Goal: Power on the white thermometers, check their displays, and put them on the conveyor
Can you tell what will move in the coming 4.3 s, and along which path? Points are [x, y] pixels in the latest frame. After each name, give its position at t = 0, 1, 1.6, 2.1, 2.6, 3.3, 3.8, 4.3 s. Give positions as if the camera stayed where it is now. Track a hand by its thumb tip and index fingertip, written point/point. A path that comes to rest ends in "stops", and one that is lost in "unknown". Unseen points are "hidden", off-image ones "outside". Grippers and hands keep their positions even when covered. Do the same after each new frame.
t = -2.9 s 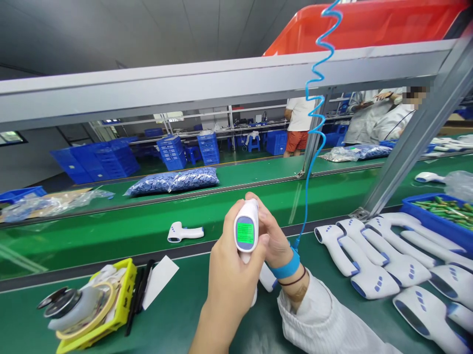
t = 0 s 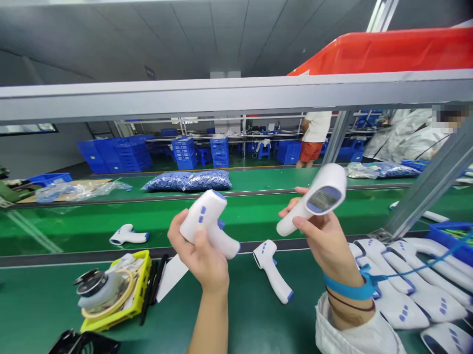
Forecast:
white and blue thermometer: [209, 224] [255, 220] [225, 232] [220, 228] [214, 227] [222, 220] [234, 207] [192, 230]
white and blue thermometer: [314, 201] [279, 225] [255, 261] stops
white and blue thermometer: [427, 214] [427, 214] [427, 214] [427, 214] [427, 214] [339, 209] [310, 198] [272, 219]
left hand: [197, 223]/[183, 214] [246, 218]/[231, 200] [207, 222]/[217, 214] [206, 223]/[216, 215] [193, 228]/[188, 213] [208, 211]/[203, 207] [241, 217]/[229, 203] [246, 219]/[245, 213]
right hand: [292, 213]/[299, 191] [269, 215]/[277, 206] [241, 249]/[229, 234] [233, 274]/[219, 264] [236, 254]/[238, 237] [335, 190]/[337, 186] [310, 193]/[306, 195] [275, 205]/[275, 202]

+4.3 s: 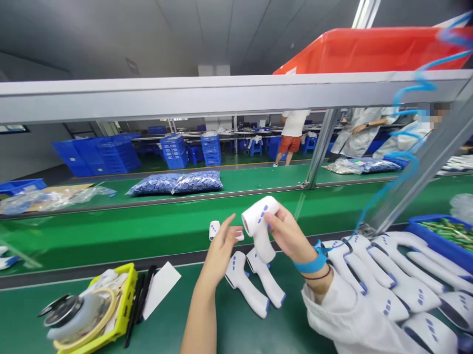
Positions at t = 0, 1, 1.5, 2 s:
white and blue thermometer: [260, 226] [246, 246] [203, 249] [198, 246]
left hand: [234, 227]/[234, 219] [237, 227]/[228, 209] [191, 232]/[200, 226] [176, 232]/[189, 225]
right hand: [263, 213]/[263, 208] [254, 240]/[258, 207] [225, 284]/[209, 269] [236, 267]/[236, 254]

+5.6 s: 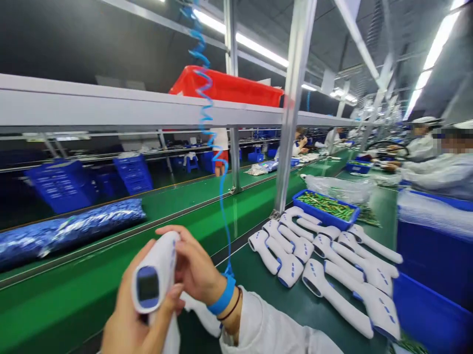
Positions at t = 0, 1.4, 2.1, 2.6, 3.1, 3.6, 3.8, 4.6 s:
white and blue thermometer: [159, 287] [122, 296] [94, 325] [13, 335] [42, 323] [65, 314] [90, 308] [125, 266]
left hand: [179, 277]/[149, 248] [101, 270]/[107, 255] [69, 306]/[89, 280] outside unknown
right hand: [172, 245]/[159, 233] [156, 259]/[137, 250] [112, 339]/outside outside/[121, 345] [132, 291]/[109, 290] [113, 324]/[125, 327] outside/[71, 343] [162, 252]/[156, 246]

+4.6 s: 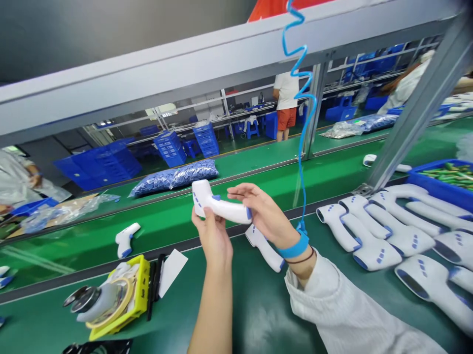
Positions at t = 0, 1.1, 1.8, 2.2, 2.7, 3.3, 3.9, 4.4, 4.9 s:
white and blue thermometer: [219, 205] hidden [230, 274] stops
white and blue thermometer: [265, 249] [237, 212] [246, 216] [241, 215] [239, 214] [221, 224] [190, 224] [197, 225] [189, 230]
white and blue thermometer: [378, 162] [378, 162] [378, 162] [378, 162] [378, 162] [378, 162] [378, 162] [378, 162] [278, 188]
left hand: [207, 206]/[201, 201] [253, 217]/[232, 195] [264, 223]/[245, 195] [258, 218]/[239, 197] [249, 212]/[236, 197] [207, 205]/[210, 196] [176, 224]/[186, 214] [176, 218]/[181, 209] [175, 216]/[179, 207]
right hand: [243, 202]/[238, 196] [248, 192]/[241, 182] [254, 192]/[247, 189] [251, 199]/[246, 187] [247, 206]/[243, 188] [225, 225]/[215, 201] [224, 240]/[214, 243] [236, 210]/[234, 202] [276, 187]/[274, 186]

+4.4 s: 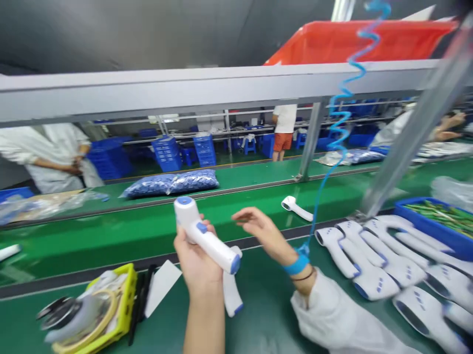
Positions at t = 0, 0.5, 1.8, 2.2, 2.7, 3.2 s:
white and blue thermometer: [231, 292] [231, 292] [231, 292] [231, 292] [233, 276] [282, 237]
white and blue thermometer: [205, 234] [197, 239] [239, 251] [238, 231] stops
white and blue thermometer: [296, 207] [276, 204] [294, 206] [275, 219] [261, 213] hidden
left hand: [183, 225]/[189, 216] [182, 223]/[188, 214] [244, 228]/[236, 228] [231, 224]/[227, 221] [230, 264]/[220, 256] [274, 237]/[256, 211]
right hand: [245, 223]/[243, 214] [278, 204]/[276, 203] [299, 186]/[287, 188] [271, 199]/[266, 198] [259, 203]/[258, 201] [278, 214]/[260, 208]

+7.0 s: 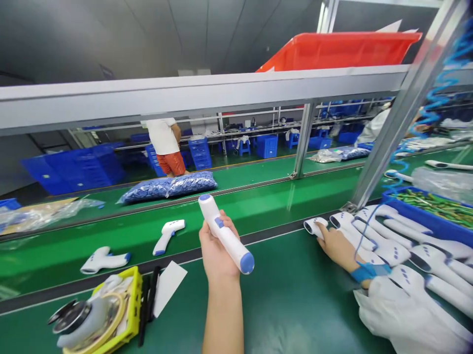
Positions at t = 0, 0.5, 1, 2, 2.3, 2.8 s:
white and blue thermometer: [224, 233] [240, 219] [245, 240] [237, 225] stops
white and blue thermometer: [318, 228] [333, 192] [293, 196] [270, 220] stops
left hand: [210, 220]/[218, 212] [235, 216]/[221, 207] [247, 222]/[236, 217] [286, 224]/[266, 198] [287, 225]/[267, 197] [286, 223]/[263, 199]
right hand: [316, 233]/[314, 228] [322, 195]/[307, 175] [305, 181]/[289, 181] [274, 200]/[265, 193] [275, 202]/[267, 196] [275, 205]/[266, 195]

